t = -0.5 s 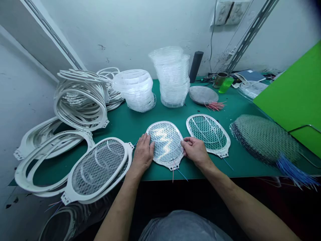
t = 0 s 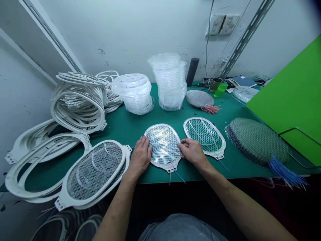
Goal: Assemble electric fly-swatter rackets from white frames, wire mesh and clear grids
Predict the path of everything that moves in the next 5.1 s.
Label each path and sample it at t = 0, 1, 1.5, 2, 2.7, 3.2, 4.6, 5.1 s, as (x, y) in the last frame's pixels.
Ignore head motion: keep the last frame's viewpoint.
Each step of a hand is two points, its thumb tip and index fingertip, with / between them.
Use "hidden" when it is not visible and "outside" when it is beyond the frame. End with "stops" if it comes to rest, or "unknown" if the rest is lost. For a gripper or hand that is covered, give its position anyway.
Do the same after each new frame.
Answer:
white racket head with shiny wire mesh: (163, 147) (164, 145) (163, 145) (163, 145) (162, 146) (164, 146) (162, 138) (162, 137)
left hand: (151, 146)/(149, 138) (152, 144)/(151, 137) (154, 146)/(152, 137) (160, 154)/(152, 138) (157, 147)/(153, 138) (158, 138)/(153, 130) (165, 148)/(163, 139) (165, 148)/(164, 139)
right hand: (177, 143)/(178, 145) (177, 146)/(177, 139) (177, 148)/(176, 141) (176, 146)/(176, 143) (164, 136)/(161, 129) (163, 135)/(160, 128) (162, 128)/(162, 121) (162, 128)/(162, 121)

